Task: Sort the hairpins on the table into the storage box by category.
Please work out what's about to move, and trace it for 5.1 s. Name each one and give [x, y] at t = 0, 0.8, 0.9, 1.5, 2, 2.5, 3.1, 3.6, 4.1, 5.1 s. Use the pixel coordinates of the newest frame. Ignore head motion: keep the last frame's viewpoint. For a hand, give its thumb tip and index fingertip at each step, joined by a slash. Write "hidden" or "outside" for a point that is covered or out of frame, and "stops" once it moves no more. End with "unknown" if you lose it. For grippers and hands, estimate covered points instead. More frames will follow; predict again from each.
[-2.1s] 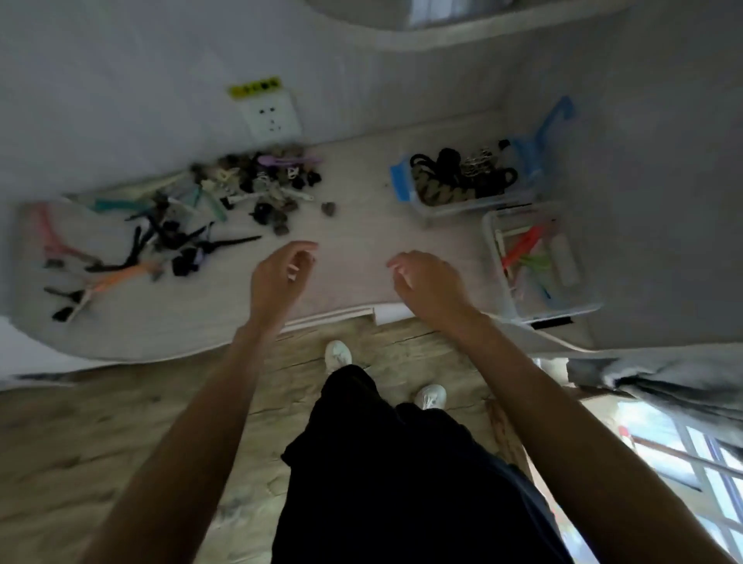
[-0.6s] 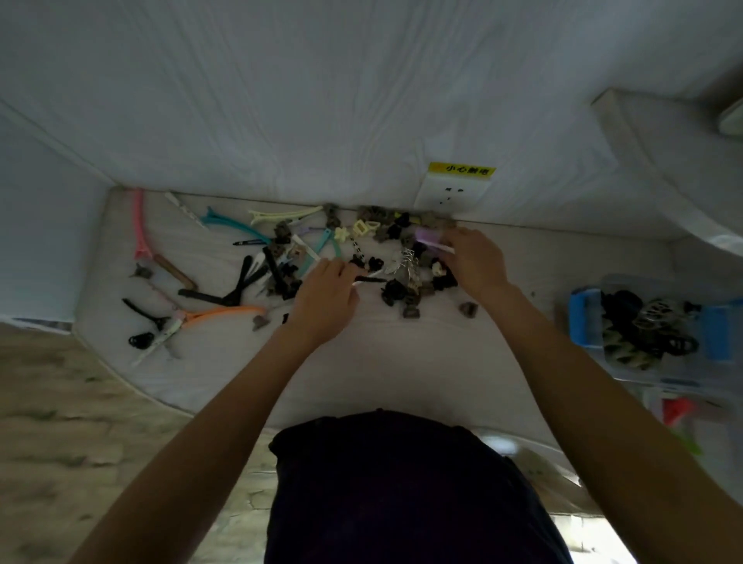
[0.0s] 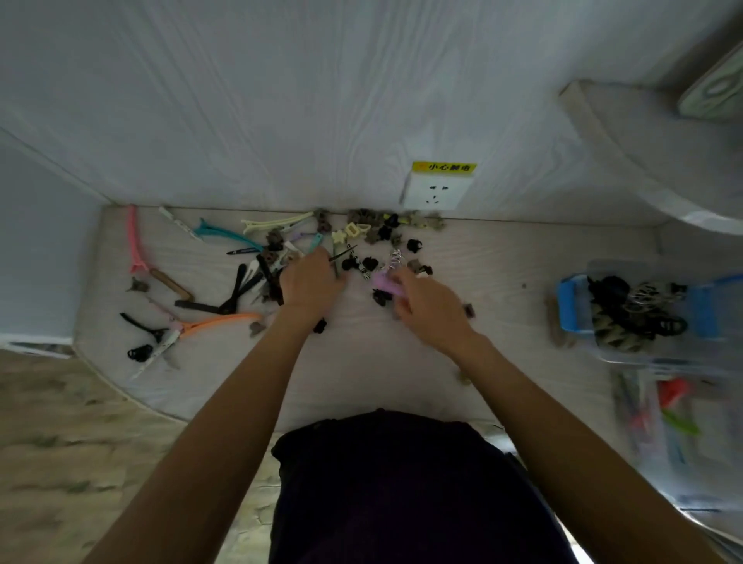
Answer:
purple long hair clip: [388, 284] [400, 276] [407, 275] [456, 259] [430, 249] [442, 274] [392, 244] [406, 245] [413, 254] [345, 292]
thin black hair clip: [342, 252] [365, 258] [365, 254] [365, 242] [346, 238] [372, 248] [303, 256] [309, 247] [295, 223] [231, 299]
orange long hair clip: [218, 321] [218, 321] [218, 321] [218, 321] [218, 321] [218, 321] [218, 321] [218, 321] [218, 321] [258, 306]
left hand: [345, 268]/[322, 261] [360, 264]/[360, 241] [361, 259]/[361, 241] [365, 248]/[358, 243] [352, 248]/[335, 242] [369, 257]/[360, 260] [313, 265]/[315, 272] [300, 258]/[304, 241] [305, 234]/[295, 236] [246, 303]/[234, 299]
right hand: [394, 291]/[392, 273] [404, 282]/[418, 273] [412, 278]/[423, 274] [451, 266]/[457, 271] [437, 256]/[447, 247] [444, 280]/[456, 274] [411, 248]/[407, 234] [409, 252]/[425, 253] [409, 261]/[414, 268] [346, 298]/[355, 291]

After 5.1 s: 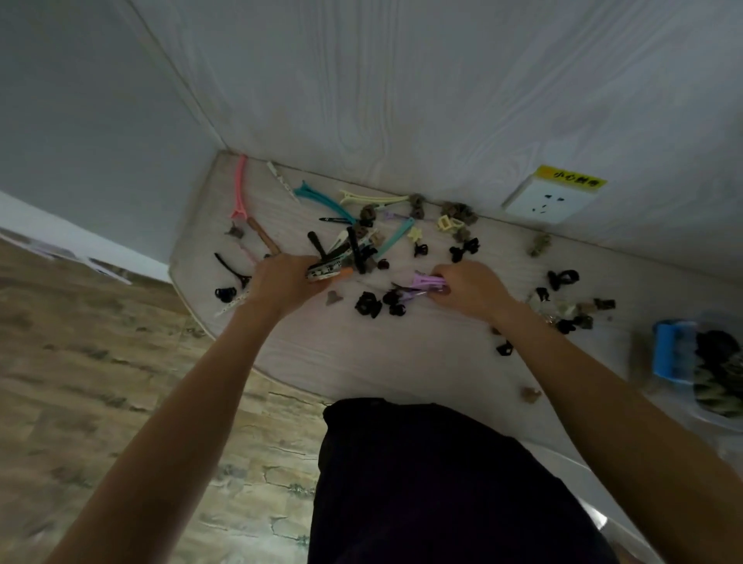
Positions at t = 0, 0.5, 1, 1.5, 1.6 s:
purple long hair clip: [427, 281] [496, 295] outside outside outside
thin black hair clip: [327, 263] [366, 258] [668, 420] outside outside
orange long hair clip: [339, 276] [431, 338] outside outside outside
left hand: [332, 270]/[319, 264] [376, 265]/[373, 291] [668, 434]/[657, 465] outside outside
right hand: [426, 287]/[435, 283] [481, 308]/[492, 327] outside outside outside

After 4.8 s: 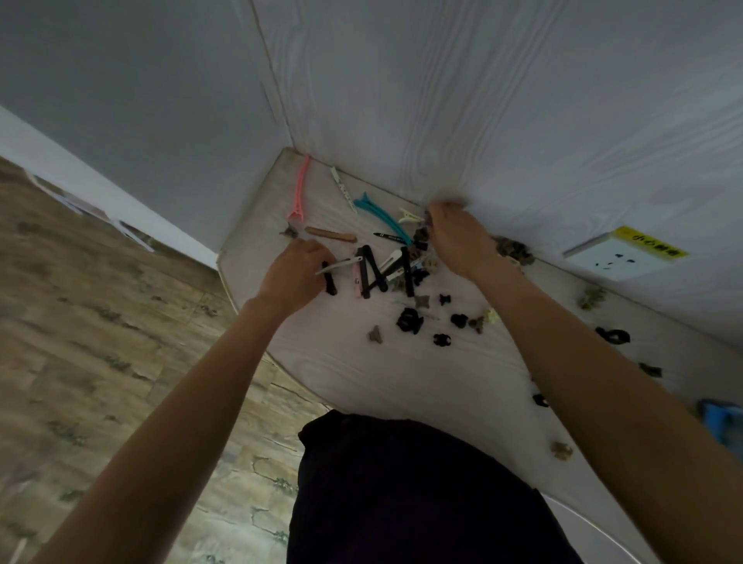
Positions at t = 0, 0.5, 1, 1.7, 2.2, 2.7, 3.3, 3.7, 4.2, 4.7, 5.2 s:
pink long hair clip: [300, 188] [300, 188] [300, 188] [300, 188] [300, 188] [300, 188] [300, 188] [300, 188] [300, 188] [300, 188] [317, 183]
teal long hair clip: [383, 216] [383, 216] [383, 216] [384, 221] [497, 269] outside outside outside outside hidden hidden
cream long hair clip: [411, 217] [444, 231] [406, 202] [405, 228] [520, 287] outside outside outside outside hidden hidden
light turquoise hair clip: hidden hidden hidden [403, 241] [512, 300] hidden hidden hidden hidden hidden hidden
white patterned hair clip: [340, 265] [341, 244] [342, 223] [372, 238] [436, 237] [670, 449] hidden hidden hidden hidden hidden
curved black hair clip: [329, 279] [342, 258] [352, 244] [366, 224] [438, 241] [725, 503] hidden hidden hidden hidden hidden
left hand: [317, 276]/[330, 262] [333, 260]/[331, 250] [335, 231]/[323, 217] [355, 231]/[346, 228] [424, 249]/[426, 266] [642, 446]/[628, 464] outside outside [511, 398]/[511, 387] [309, 254]/[286, 227] [316, 206]/[316, 199]
right hand: [435, 225]/[434, 221] [473, 254]/[467, 248] [411, 215]/[416, 203] [408, 241]/[419, 228] [497, 307]/[500, 311] outside outside outside [575, 467]/[566, 435] [392, 326]/[409, 305] [455, 332]/[461, 332]

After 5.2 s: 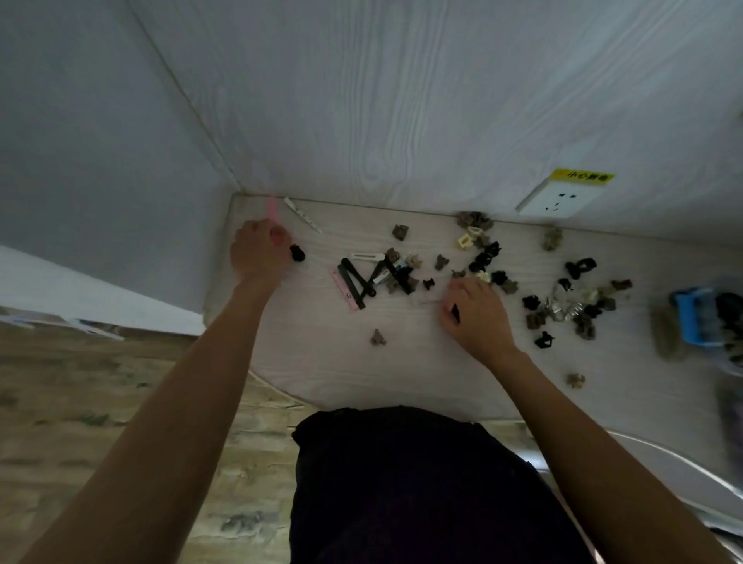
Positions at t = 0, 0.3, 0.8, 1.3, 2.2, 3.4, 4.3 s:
pink long hair clip: [274, 217] [281, 219] [365, 301] [344, 314] [277, 264] [352, 289] [304, 307]
slim white hair clip: [302, 214] [302, 214] [302, 214] [328, 241] hidden hidden hidden
dark flat hair clip: [351, 286] [351, 286] [351, 286] [351, 286] [351, 286] [359, 306] [306, 297]
left hand: [281, 238]/[278, 233] [270, 239]/[267, 225] [349, 310]/[351, 299] [329, 315]/[325, 315] [266, 274]/[266, 263] [339, 299]/[337, 294] [303, 315]/[294, 308]
right hand: [447, 310]/[453, 308] [433, 299]/[431, 298] [368, 252]/[364, 239] [343, 228]/[338, 216] [405, 249]/[415, 256] [414, 248]/[426, 256] [412, 280]/[409, 269]

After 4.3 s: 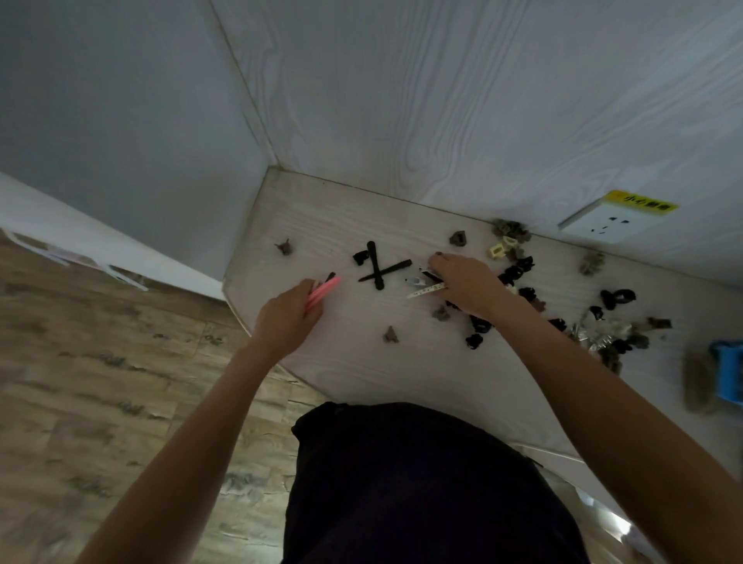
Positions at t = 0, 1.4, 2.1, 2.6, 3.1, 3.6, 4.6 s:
pink long hair clip: [323, 291] [381, 262] outside outside outside stops
slim white hair clip: hidden [463, 280] outside hidden hidden hidden hidden
black flat hair clip: [376, 265] [406, 275] outside hidden hidden hidden hidden
left hand: [320, 299]/[312, 291] [384, 275]/[371, 282] outside outside outside outside [521, 418]/[500, 375]
right hand: [436, 282]/[435, 270] [447, 285]/[455, 300] outside outside outside outside [605, 468]/[625, 418]

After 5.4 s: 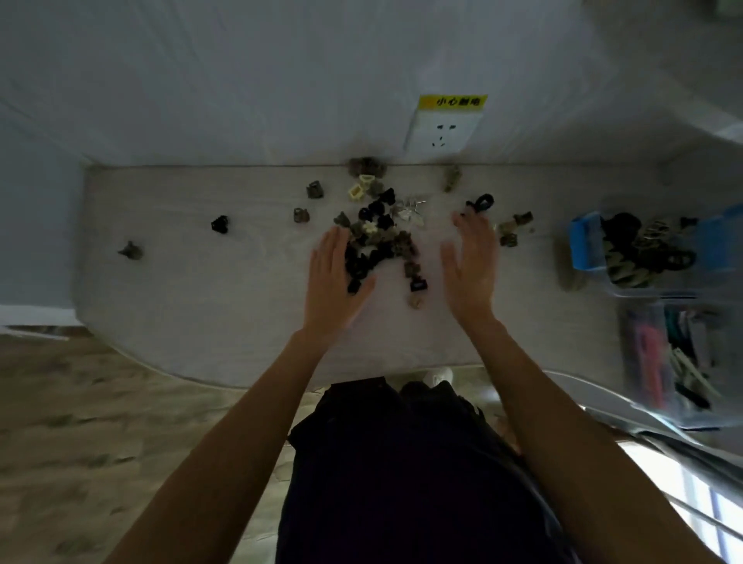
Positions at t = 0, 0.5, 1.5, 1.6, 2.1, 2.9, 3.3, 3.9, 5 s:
pile of small claw clips: [381, 233] [373, 228] [358, 242] [364, 242] [362, 225] stops
handful of dark claw clips: hidden hidden hidden hidden [369, 275] [424, 261] [640, 243] hidden hidden
left hand: [374, 273]/[344, 231] [329, 259]/[311, 230] [339, 217]/[327, 193] [345, 228]/[332, 199] [369, 313]/[335, 258] [427, 277]/[423, 227] [637, 267]/[646, 216] [566, 241]/[571, 226] [377, 278]/[365, 251]
right hand: [448, 238]/[457, 215] [450, 188]/[460, 165] [333, 206]/[330, 194] [340, 210]/[338, 202] [392, 315]/[389, 252] [432, 281]/[437, 241] [645, 266]/[658, 227] [639, 247]/[627, 237] [378, 281]/[391, 246]

